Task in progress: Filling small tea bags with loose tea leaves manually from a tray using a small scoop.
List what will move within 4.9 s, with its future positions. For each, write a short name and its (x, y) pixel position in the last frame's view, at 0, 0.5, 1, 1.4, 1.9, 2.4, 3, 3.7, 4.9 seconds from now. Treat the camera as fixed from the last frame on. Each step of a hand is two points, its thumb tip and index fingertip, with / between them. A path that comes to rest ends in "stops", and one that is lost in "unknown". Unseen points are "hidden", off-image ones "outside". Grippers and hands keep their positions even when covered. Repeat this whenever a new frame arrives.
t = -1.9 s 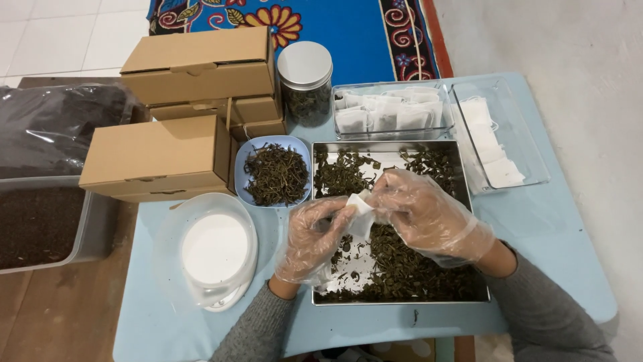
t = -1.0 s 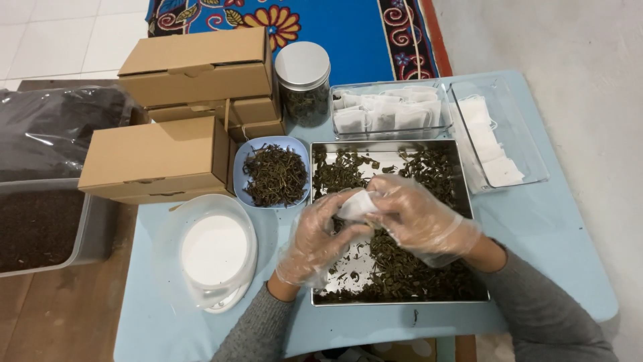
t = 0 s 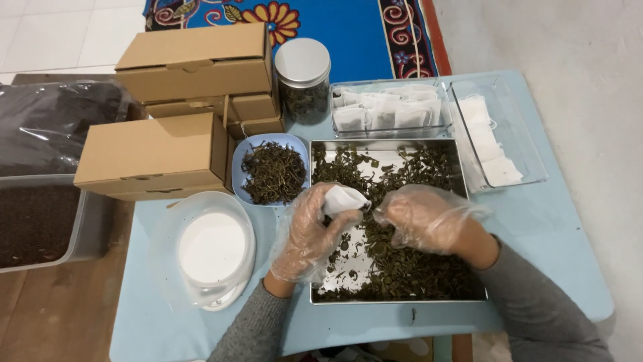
small white tea bag: (344, 200) (346, 200) (353, 202) (354, 207) (347, 204) (349, 204) (357, 217) (347, 205) (349, 202)
left hand: (359, 210)/(345, 195) (360, 211)/(346, 196) (359, 212)/(350, 198) (366, 218)/(358, 198) (357, 214)/(352, 199) (363, 217)/(354, 196) (349, 207)/(353, 210) (362, 218)/(355, 204) (357, 209)/(349, 197)
right hand: (391, 229)/(387, 226) (379, 216)/(372, 217) (398, 191)/(391, 187) (375, 200)/(376, 200) (376, 199)/(376, 203) (368, 200)/(373, 200) (371, 207)/(365, 205) (367, 209)/(367, 209) (388, 194)/(388, 199)

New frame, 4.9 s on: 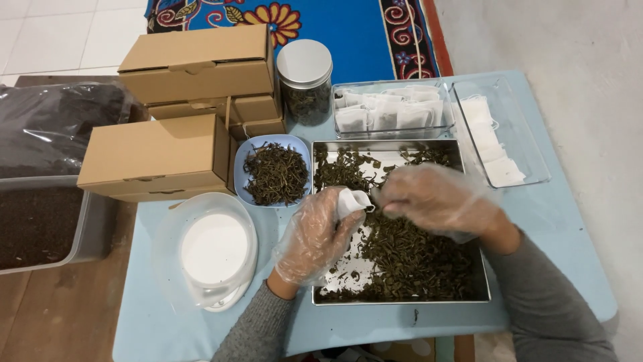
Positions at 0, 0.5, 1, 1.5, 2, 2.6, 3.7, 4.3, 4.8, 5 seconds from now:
small white tea bag: (352, 203) (357, 209) (342, 198) (353, 204) (350, 206) (348, 208) (360, 220) (364, 203) (362, 204) (363, 210)
left hand: (360, 211)/(352, 199) (368, 214)/(360, 203) (353, 204)/(343, 192) (364, 208)/(354, 197) (360, 213)/(354, 201) (361, 215)/(355, 203) (350, 206)/(355, 210) (365, 222)/(365, 204) (359, 219)/(360, 208) (352, 216)/(360, 207)
right hand: (391, 196)/(391, 200) (376, 198)/(382, 198) (360, 197)/(361, 193) (389, 188)/(389, 187) (380, 198)/(379, 204) (362, 213)/(371, 214) (371, 218)/(372, 211) (380, 207)/(386, 203) (385, 204)/(394, 212) (382, 206)/(387, 214)

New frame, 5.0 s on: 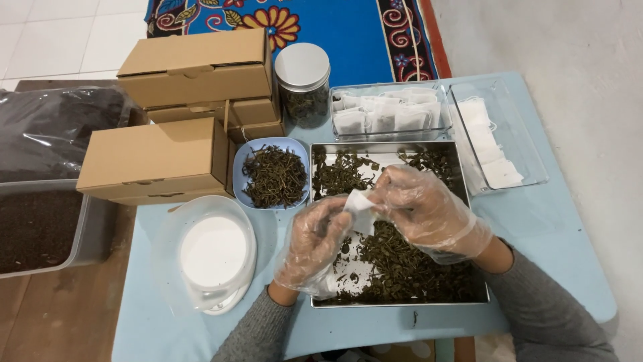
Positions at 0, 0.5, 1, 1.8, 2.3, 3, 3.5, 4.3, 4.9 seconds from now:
small white tea bag: (360, 210) (354, 220) (355, 211) (326, 187) (329, 187) (337, 199) (332, 191) (336, 193) (353, 205)
left hand: (349, 216)/(356, 208) (351, 212)/(357, 210) (368, 222)/(365, 209) (337, 195)/(333, 186) (342, 197)/(336, 186) (350, 206)/(347, 199) (346, 203)/(334, 189) (346, 204)/(336, 190) (361, 215)/(355, 205)
right hand: (378, 207)/(383, 214) (377, 217)/(364, 226) (377, 208)/(373, 217) (337, 217)/(329, 218) (375, 218)/(367, 222) (353, 158)/(344, 155) (369, 185)/(358, 184) (373, 205)/(370, 206) (370, 200)/(369, 200)

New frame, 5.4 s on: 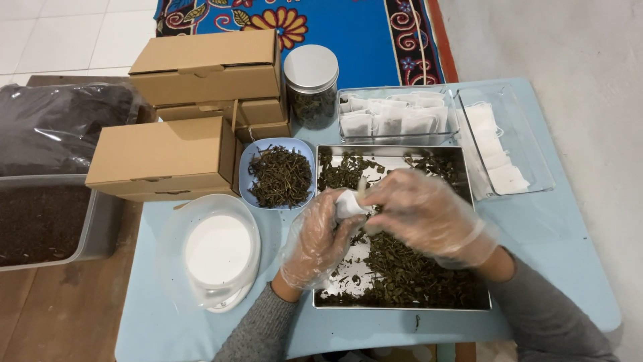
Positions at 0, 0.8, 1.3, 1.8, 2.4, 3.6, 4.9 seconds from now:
small white tea bag: (349, 204) (337, 193) (341, 196) (342, 196) (348, 199) (355, 205) (363, 212)
left hand: (358, 211)/(350, 201) (347, 200)/(336, 190) (350, 204)/(339, 192) (348, 205)/(337, 194) (351, 207)/(345, 202) (362, 214)/(355, 202) (366, 223)/(359, 209)
right hand: (374, 200)/(376, 203) (397, 191)/(397, 189) (393, 196)/(387, 192) (383, 207)/(376, 205) (395, 192)/(382, 183) (387, 191)/(386, 195) (378, 212)/(382, 211)

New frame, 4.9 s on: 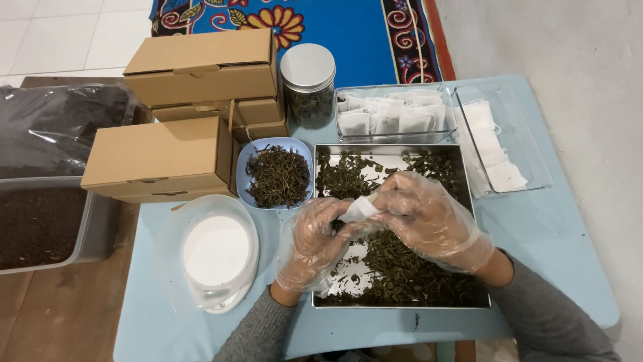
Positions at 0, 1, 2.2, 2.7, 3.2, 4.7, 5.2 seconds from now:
small white tea bag: (360, 210) (361, 222) (346, 198) (208, 277) (186, 293) (186, 293) (226, 252)
left hand: (363, 222)/(356, 208) (371, 226)/(362, 221) (357, 227)/(353, 231) (360, 232)/(352, 229) (363, 226)/(360, 223) (343, 184)/(343, 179) (354, 200)/(356, 188)
right hand: (375, 210)/(379, 209) (376, 213)/(378, 224) (353, 178)/(360, 178) (216, 259)/(215, 264) (246, 205)/(237, 224) (339, 266)/(259, 236) (226, 278)/(200, 230)

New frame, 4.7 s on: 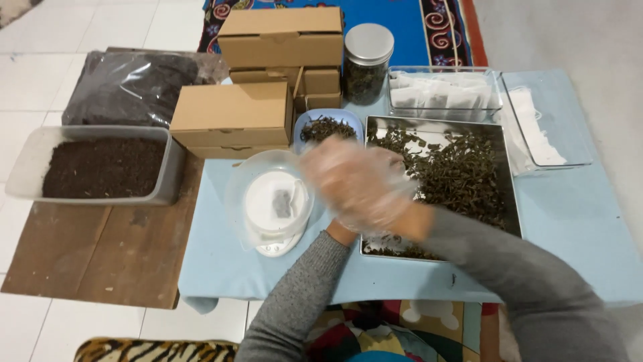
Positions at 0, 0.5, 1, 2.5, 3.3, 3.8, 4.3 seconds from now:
small white tea bag: (283, 202) (281, 204) (399, 102) (446, 94) hidden hidden hidden
small white tea bag: hidden hidden hidden hidden (529, 103) (543, 99) (428, 136)
left hand: (391, 151)/(391, 147) (396, 171)/(398, 161) (401, 167)/(402, 161) (400, 158)/(399, 153) (376, 165)/(395, 139) (398, 153)/(400, 141) (425, 176)/(427, 172)
right hand: (410, 189)/(352, 153) (282, 225)/(263, 181) (409, 90)/(412, 104) (441, 89)/(445, 76) (528, 127)/(526, 124) (567, 90)/(560, 96) (445, 128)/(438, 129)

